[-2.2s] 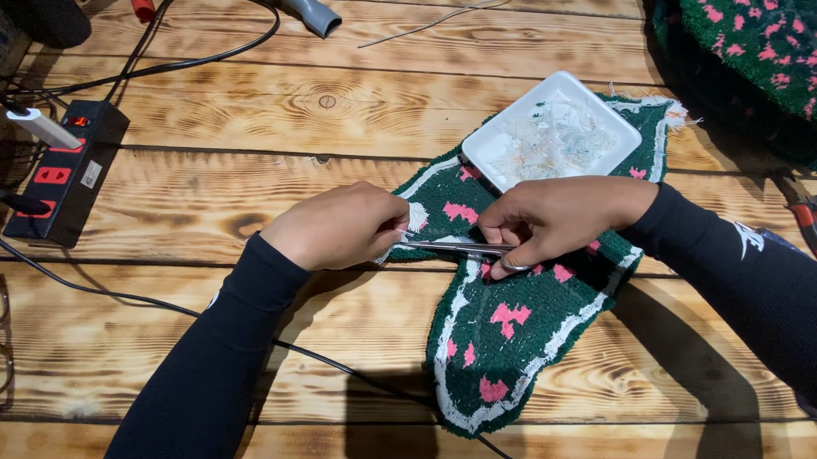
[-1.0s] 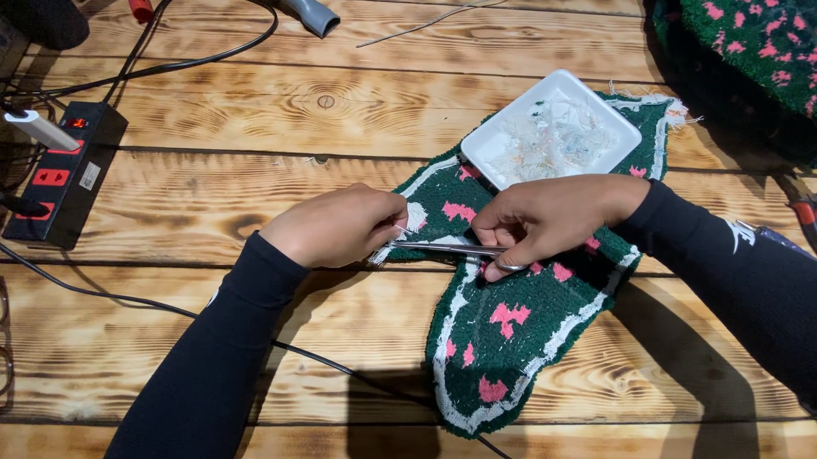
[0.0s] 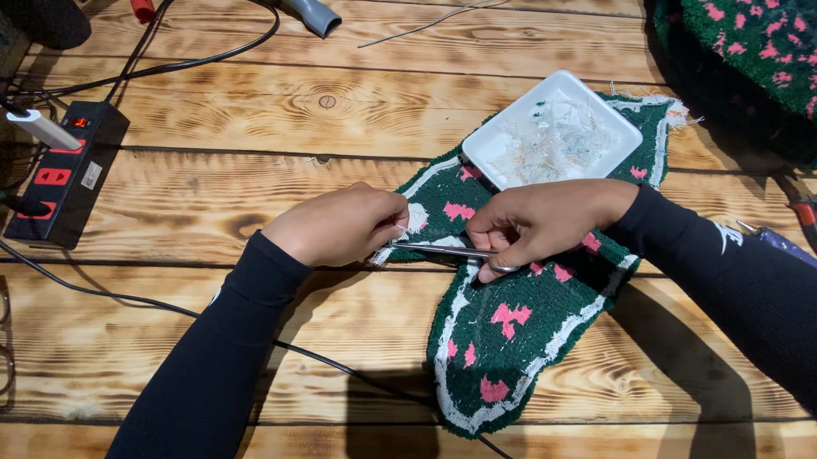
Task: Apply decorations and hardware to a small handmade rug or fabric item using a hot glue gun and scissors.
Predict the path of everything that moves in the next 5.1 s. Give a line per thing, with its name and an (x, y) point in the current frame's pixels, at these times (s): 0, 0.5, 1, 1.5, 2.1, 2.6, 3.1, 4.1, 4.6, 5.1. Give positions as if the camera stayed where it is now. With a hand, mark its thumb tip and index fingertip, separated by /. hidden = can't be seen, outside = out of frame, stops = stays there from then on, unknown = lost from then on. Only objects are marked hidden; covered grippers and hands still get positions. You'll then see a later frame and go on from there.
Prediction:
small steel scissors: (457, 250) (457, 250) (457, 249) (501, 256) (574, 261) (643, 259) (657, 268) (667, 270) (677, 256) (608, 264)
small white fabric scrap: (416, 218) (414, 218) (416, 218) (418, 220) (426, 218) (508, 142) hidden hidden hidden hidden
left hand: (405, 229)/(395, 226) (393, 235)/(391, 229) (393, 232)/(394, 226) (411, 218)/(410, 207) (425, 219)/(420, 211) (515, 148)/(509, 137) (516, 160)/(524, 150) (511, 160)/(535, 131) (504, 177)/(480, 180) (390, 203)/(384, 204)
right hand: (484, 281)/(512, 259) (485, 281)/(511, 262) (489, 274)/(508, 262) (542, 282)/(559, 271) (596, 285)/(624, 282) (630, 297)/(665, 289) (647, 301)/(653, 288) (639, 306)/(659, 291) (639, 292)/(650, 270) (603, 295)/(608, 276)

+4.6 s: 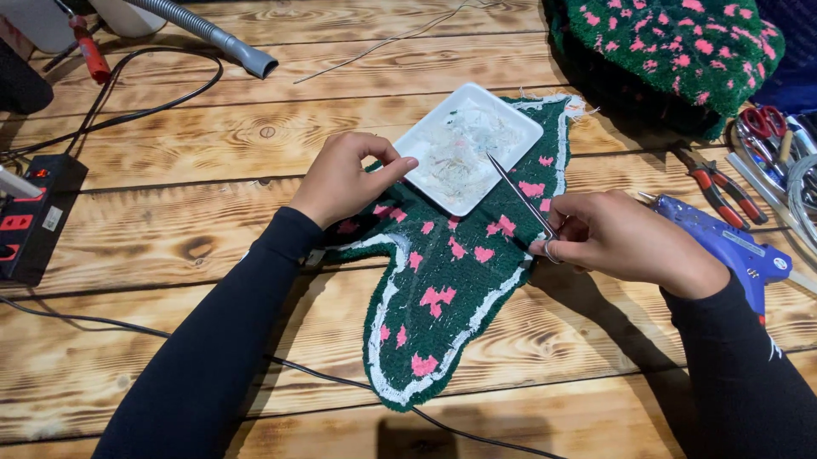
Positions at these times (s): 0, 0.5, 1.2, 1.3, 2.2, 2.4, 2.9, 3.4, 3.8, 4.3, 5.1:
small steel scissors: (526, 201) (494, 216) (502, 218) (509, 206) (495, 135) (371, 96) stops
white foam tray: (466, 148) (466, 148) (466, 148) (466, 148) (461, 150) (460, 149) (348, 114) (333, 113) stops
blue hot glue gun: (734, 251) (734, 251) (734, 251) (734, 251) (734, 251) (734, 251) (734, 251) (726, 256) (745, 252) (616, 257) (595, 264)
left hand: (411, 167)/(396, 173) (319, 201)/(317, 205) (322, 227)/(312, 212) (323, 235)/(309, 232) (403, 153)/(393, 156) (394, 145)/(391, 147) (287, 129)/(292, 133) (294, 127)/(273, 121) (444, 204)/(405, 166) (448, 215)/(412, 166) (498, 174)/(484, 158)
right hand: (535, 248)/(545, 229) (512, 258)/(519, 243) (518, 258)/(530, 244) (524, 249)/(534, 239) (516, 157)/(519, 145) (549, 156)/(554, 140) (667, 193)/(677, 185) (710, 309)/(769, 298) (738, 309)/(743, 303) (634, 316)/(630, 298) (613, 206)/(615, 201)

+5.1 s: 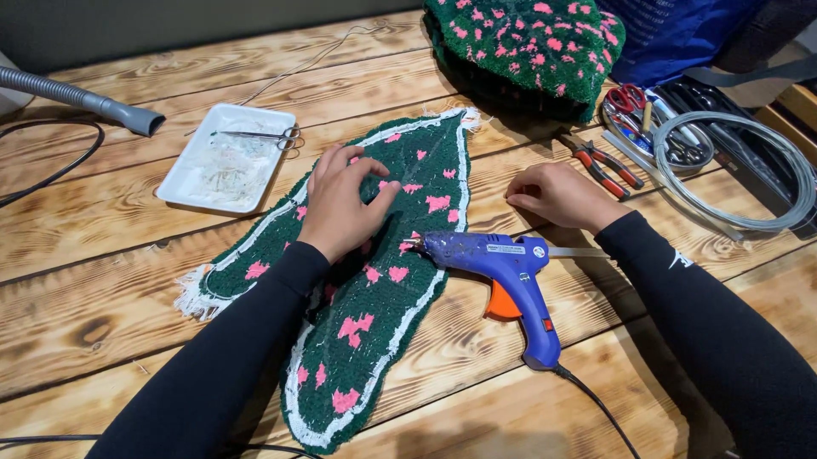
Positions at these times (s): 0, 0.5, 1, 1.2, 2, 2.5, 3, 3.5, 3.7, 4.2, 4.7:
left hand: (395, 190)/(382, 177) (397, 187)/(384, 176) (421, 182)/(410, 172) (423, 179)/(411, 171) (437, 174)/(427, 165) (457, 170)/(447, 162) (469, 172)/(457, 166) (474, 173)/(462, 169) (477, 179)/(465, 174) (466, 205)/(486, 202) (480, 210)/(503, 196)
right hand: (511, 201)/(513, 195) (518, 195)/(525, 195) (524, 196)/(522, 191) (516, 202)/(512, 197) (515, 200)/(513, 195) (518, 194)/(515, 192) (507, 192)/(509, 189) (505, 193)/(508, 191) (504, 192)/(508, 191) (504, 191)/(509, 191) (509, 183)/(506, 186)

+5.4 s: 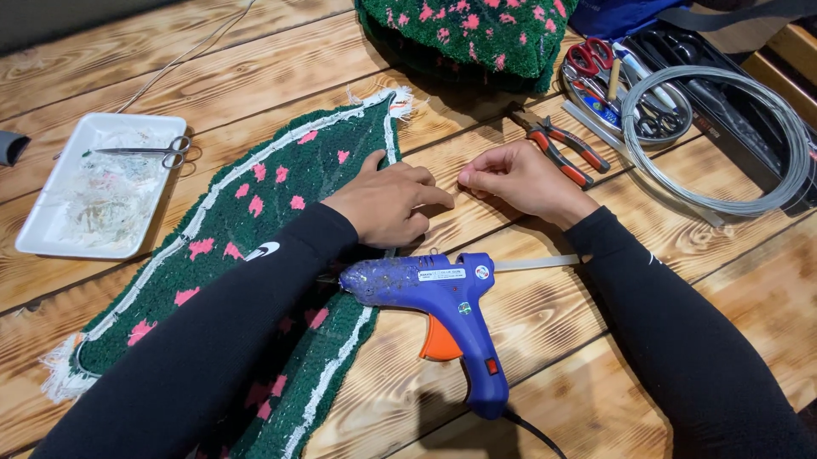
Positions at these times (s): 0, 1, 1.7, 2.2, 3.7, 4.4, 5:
left hand: (423, 222)/(449, 204) (428, 220)/(449, 207) (425, 221)/(450, 212) (436, 218)/(454, 207) (430, 194)/(419, 185) (252, 152)/(261, 144) (86, 157)/(92, 165)
right hand: (464, 179)/(461, 182) (465, 180)/(463, 183) (467, 175)/(466, 186) (467, 174)/(466, 184) (486, 149)/(468, 167) (267, 136)/(262, 145) (137, 144)/(152, 160)

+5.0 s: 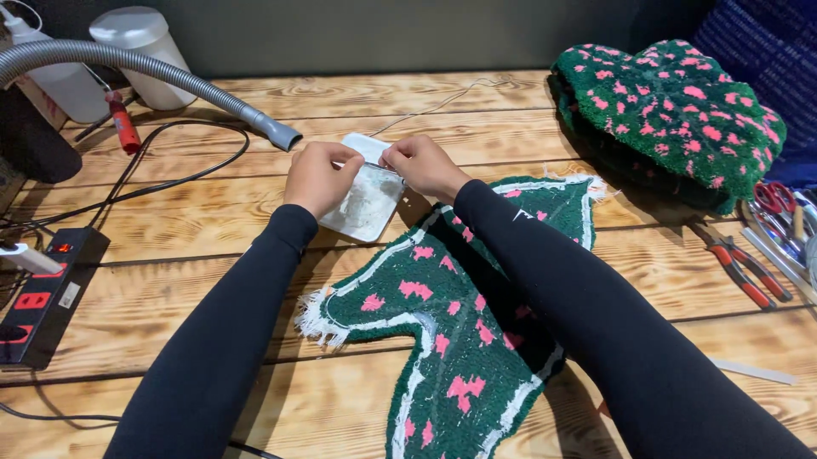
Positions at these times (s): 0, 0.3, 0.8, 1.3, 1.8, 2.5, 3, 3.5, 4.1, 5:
green leaf-shaped rug with pink spots and white edging: (457, 296) (457, 296) (457, 296) (457, 296) (457, 296) (493, 296) (515, 328) (546, 371) (542, 358) (534, 349)
blue hot glue gun: (630, 363) (630, 363) (630, 363) (630, 363) (630, 363) (640, 352) (665, 305) (609, 291) (549, 256) (544, 251)
left hand: (360, 155)/(354, 161) (372, 163)/(368, 160) (383, 167)/(378, 163) (403, 191)/(390, 192) (425, 252)/(410, 229) (395, 251)/(386, 248) (437, 251)/(435, 242) (410, 226)/(405, 229) (414, 240)/(409, 246) (406, 255)/(417, 236)
right hand: (384, 156)/(384, 170) (384, 158)/(380, 168) (392, 170)/(394, 164) (420, 172)/(421, 169) (614, 289)/(616, 263) (672, 419)/(658, 411) (704, 392)/(665, 360) (635, 321)/(586, 316) (553, 271)/(526, 268) (554, 265)/(527, 289)

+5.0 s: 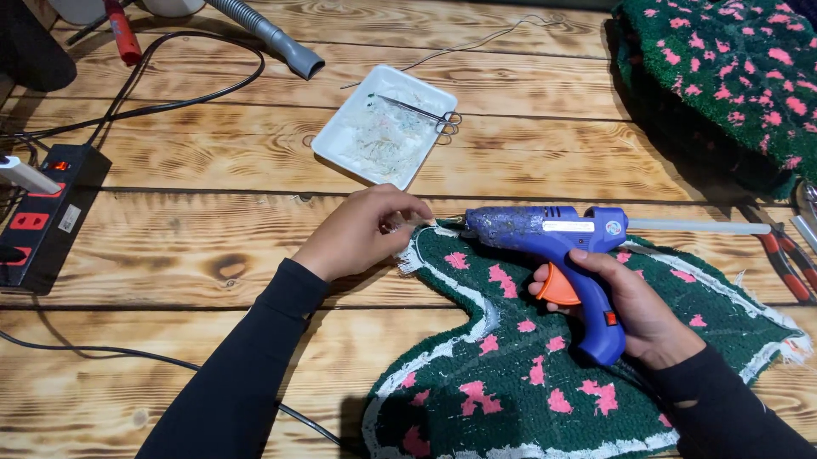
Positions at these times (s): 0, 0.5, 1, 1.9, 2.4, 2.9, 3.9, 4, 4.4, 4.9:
blue hot glue gun: (564, 237) (568, 237) (569, 237) (565, 234) (579, 230) (593, 210) (573, 245) (576, 247) (601, 242) (612, 246)
left hand: (408, 232)/(421, 211) (408, 239)/(413, 233) (412, 232)/(405, 231) (367, 149)/(373, 151) (353, 139)/(360, 144) (403, 164)/(403, 168) (409, 217)/(411, 216) (408, 218)/(410, 217) (409, 224)/(410, 219) (414, 211)/(412, 204)
right hand: (573, 251)/(540, 274) (576, 251)/(541, 273) (576, 251)/(542, 273) (572, 253)/(536, 277) (590, 260)/(542, 248) (596, 307)/(543, 239) (561, 277)/(525, 264) (560, 281)/(526, 266) (576, 254)/(539, 256) (571, 255)/(537, 256)

